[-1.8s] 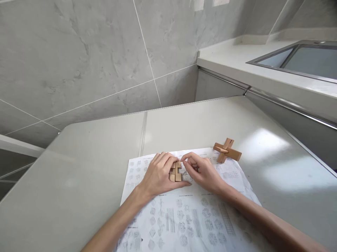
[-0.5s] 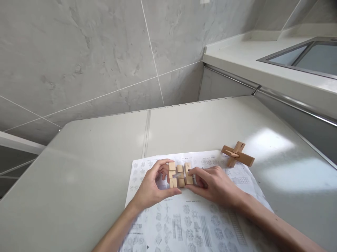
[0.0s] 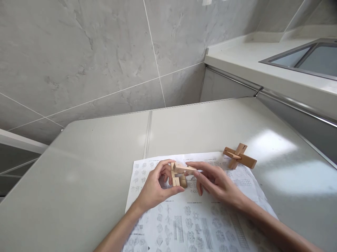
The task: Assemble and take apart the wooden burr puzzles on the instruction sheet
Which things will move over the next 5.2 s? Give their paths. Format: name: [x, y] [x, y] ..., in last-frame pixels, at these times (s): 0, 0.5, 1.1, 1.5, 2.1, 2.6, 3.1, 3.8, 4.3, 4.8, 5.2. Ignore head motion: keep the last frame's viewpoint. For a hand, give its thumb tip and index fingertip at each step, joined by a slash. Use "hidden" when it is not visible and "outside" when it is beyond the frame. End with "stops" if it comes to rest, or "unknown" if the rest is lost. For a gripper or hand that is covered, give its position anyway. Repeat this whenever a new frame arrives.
notched wooden block marked 1: [174, 176] [177, 177] [178, 178] [178, 179] [179, 181] [179, 181] [171, 170] [173, 173] [181, 182] [181, 185] [185, 186]
notched wooden block marked 2: [183, 180] [183, 180] [183, 180] hidden hidden hidden [182, 176] [187, 175] [188, 178] [188, 182] [186, 189]
notched wooden block marked 3: [184, 169] [179, 175] [177, 178] [178, 177] [179, 177] [179, 177] [171, 166] [173, 167] [179, 176] [180, 179] [185, 182]
left hand: [186, 188]/[175, 164] [187, 192]/[179, 168] [189, 197]/[181, 168] [186, 197]/[181, 169] [186, 200]/[181, 171] [187, 201]/[182, 172] [178, 182]/[172, 165] [181, 185]/[173, 162] [187, 195]/[182, 169] [188, 202]/[183, 171] [190, 202]/[190, 176]
right hand: [193, 173]/[185, 168] [191, 180]/[184, 175] [192, 181]/[184, 177] [191, 180]/[185, 176] [191, 180]/[186, 177] [190, 179]/[186, 175] [188, 183]/[183, 178] [187, 185]/[187, 167] [191, 179]/[187, 172] [191, 185]/[187, 175] [187, 194]/[185, 179]

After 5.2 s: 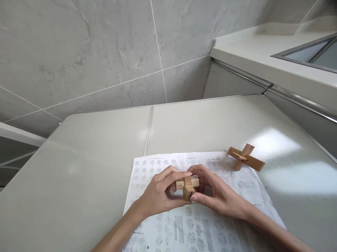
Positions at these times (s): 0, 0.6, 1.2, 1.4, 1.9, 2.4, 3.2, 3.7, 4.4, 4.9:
notched wooden block marked 1: [187, 186] [183, 185] [186, 188] [185, 186] [206, 153] [219, 147] stops
notched wooden block marked 2: [189, 190] [185, 183] [187, 189] [185, 187] [206, 153] [219, 147] stops
notched wooden block marked 3: [187, 183] [182, 181] [185, 185] [185, 184] [206, 152] [220, 146] stops
left hand: [192, 202]/[192, 176] [192, 205]/[186, 169] [189, 202]/[192, 175] [190, 202]/[191, 170] [188, 191]/[182, 159] [186, 188]/[183, 161] [187, 182]/[189, 178] stops
right hand: [189, 196]/[187, 178] [191, 183]/[188, 186] [191, 184]/[200, 198] [191, 182]/[195, 195] [205, 156]/[201, 164] [216, 149]/[209, 154] [187, 184]/[190, 190] stops

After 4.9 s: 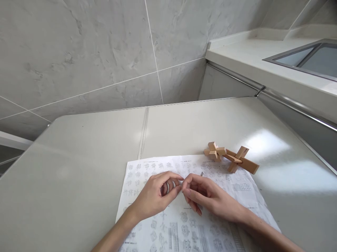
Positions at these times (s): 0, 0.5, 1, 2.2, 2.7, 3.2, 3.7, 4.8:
flat slotted wooden slat marked 1: [237, 160] [237, 160] [237, 160] [238, 157] [241, 160] [241, 171] [208, 206] [193, 188]
flat slotted wooden slat marked 2: [241, 162] [241, 162] [241, 162] [241, 159] [243, 161] [244, 170] [211, 202] [192, 187]
flat slotted wooden slat marked 3: [236, 160] [236, 160] [236, 160] [236, 158] [239, 159] [241, 170] [209, 213] [197, 187]
left hand: [182, 187]/[185, 184] [182, 187]/[185, 184] [182, 186]/[185, 184] [180, 185]/[184, 183] [181, 185]/[184, 183] [182, 185]/[185, 183] [185, 191]/[187, 186] [182, 193]/[175, 195]
right hand: [181, 193]/[185, 196] [181, 192]/[185, 196] [181, 191]/[185, 196] [233, 147]/[235, 172] [225, 154]/[234, 172] [208, 169]/[219, 190] [194, 226]/[208, 230] [190, 203]/[203, 230]

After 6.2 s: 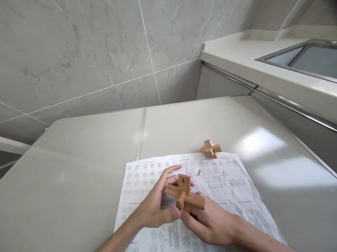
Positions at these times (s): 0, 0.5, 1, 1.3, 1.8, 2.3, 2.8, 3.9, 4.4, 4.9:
flat slotted wooden slat marked 1: [185, 196] [183, 192] [179, 181] [178, 179] [184, 195] [186, 188] [185, 191] [188, 191] stops
flat slotted wooden slat marked 2: [184, 192] [180, 188] [177, 180] [175, 178] [172, 178] [159, 166] [166, 168] [180, 177] [179, 176] [183, 181]
flat slotted wooden slat marked 3: [182, 199] [177, 198] [172, 189] [172, 189] [168, 188] [154, 167] [161, 170] [178, 189] [179, 192] [197, 175]
left hand: [181, 218]/[183, 167] [178, 217]/[179, 171] [170, 200]/[174, 165] [172, 202]/[172, 164] [164, 201]/[169, 162] [141, 165]/[160, 156] [151, 170]/[164, 158] [181, 207]/[175, 164] [184, 208]/[176, 161] [177, 183]/[181, 167]
right hand: [181, 212]/[188, 220] [180, 204]/[196, 214] [179, 195]/[194, 206] [188, 175]/[181, 180] [188, 176]/[175, 179] [183, 188]/[176, 184] [181, 191]/[175, 193] [185, 184]/[176, 176] [188, 179]/[177, 174] [187, 181]/[182, 183]

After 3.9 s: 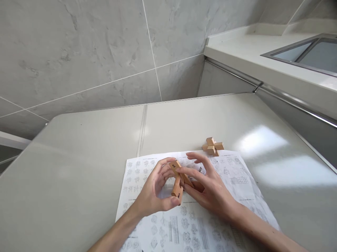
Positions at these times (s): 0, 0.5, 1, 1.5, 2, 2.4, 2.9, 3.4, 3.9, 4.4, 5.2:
flat slotted wooden slat marked 2: [181, 174] [180, 173] [184, 178] [177, 190] [176, 187] [174, 184] [173, 185] [174, 184] [173, 188] [170, 188] [185, 193]
flat slotted wooden slat marked 3: [178, 186] [180, 189] [197, 173] [187, 180] [184, 180] [184, 178] [184, 179] [184, 179] [184, 180] [183, 181] [188, 174]
left hand: [182, 204]/[176, 161] [184, 205]/[177, 158] [177, 180]/[182, 164] [172, 182]/[177, 182] [173, 179]/[177, 180] [171, 177]/[174, 180] [173, 181]/[175, 178] [172, 181]/[172, 180] [174, 182]/[173, 180] [169, 179]/[169, 181] [184, 195]/[191, 174]
right hand: [185, 181]/[176, 173] [189, 176]/[177, 171] [188, 178]/[182, 180] [190, 174]/[185, 177] [187, 174]/[183, 176] [188, 174]/[183, 177] [187, 174]/[183, 178] [188, 174]/[183, 177] [189, 174]/[185, 178] [187, 175]/[184, 180] [187, 172]/[188, 173]

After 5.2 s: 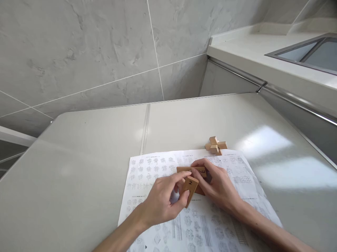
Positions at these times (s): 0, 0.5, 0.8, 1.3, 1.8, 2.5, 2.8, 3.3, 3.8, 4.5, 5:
notched wooden block marked 1: [215, 146] [215, 146] [215, 146] [215, 146] [215, 146] [215, 146] [215, 146] [216, 144] [213, 146] [191, 182] [185, 187]
notched wooden block marked 2: [215, 146] [215, 146] [215, 146] [215, 146] [215, 146] [215, 146] [215, 146] [216, 144] [213, 146] [192, 187] [185, 188]
notched wooden block marked 3: [216, 146] [216, 146] [216, 146] [216, 146] [216, 146] [216, 146] [216, 146] [217, 145] [213, 145] [190, 178] [184, 184]
flat slotted wooden slat marked 1: [197, 190] [197, 190] [197, 190] [194, 188] [191, 186] [157, 153] [158, 153] [160, 155] [158, 152] [153, 153] [153, 153]
flat slotted wooden slat marked 2: [189, 190] [194, 207] [194, 203] [193, 200] [191, 194] [160, 157] [160, 157] [164, 161] [160, 157] [154, 158] [154, 158]
flat slotted wooden slat marked 3: [191, 172] [189, 173] [188, 174] [189, 176] [188, 177] [156, 148] [157, 149] [160, 150] [157, 150] [151, 150] [151, 150]
left hand: [187, 192]/[195, 172] [197, 209]/[204, 211] [196, 203]/[203, 203] [198, 205]/[197, 196] [196, 199]/[194, 186] [162, 159]/[161, 150] [165, 161]/[168, 148] [168, 164]/[173, 154] [163, 159]/[165, 148] [184, 197]/[185, 165] [190, 209]/[193, 173]
right hand: [191, 169]/[192, 171] [192, 171]/[191, 173] [192, 171]/[190, 177] [192, 171]/[190, 179] [195, 168]/[191, 169] [195, 166]/[192, 164] [196, 164]/[192, 165] [216, 143]/[204, 149] [209, 148]/[203, 160] [188, 194]/[195, 205] [184, 204]/[194, 206]

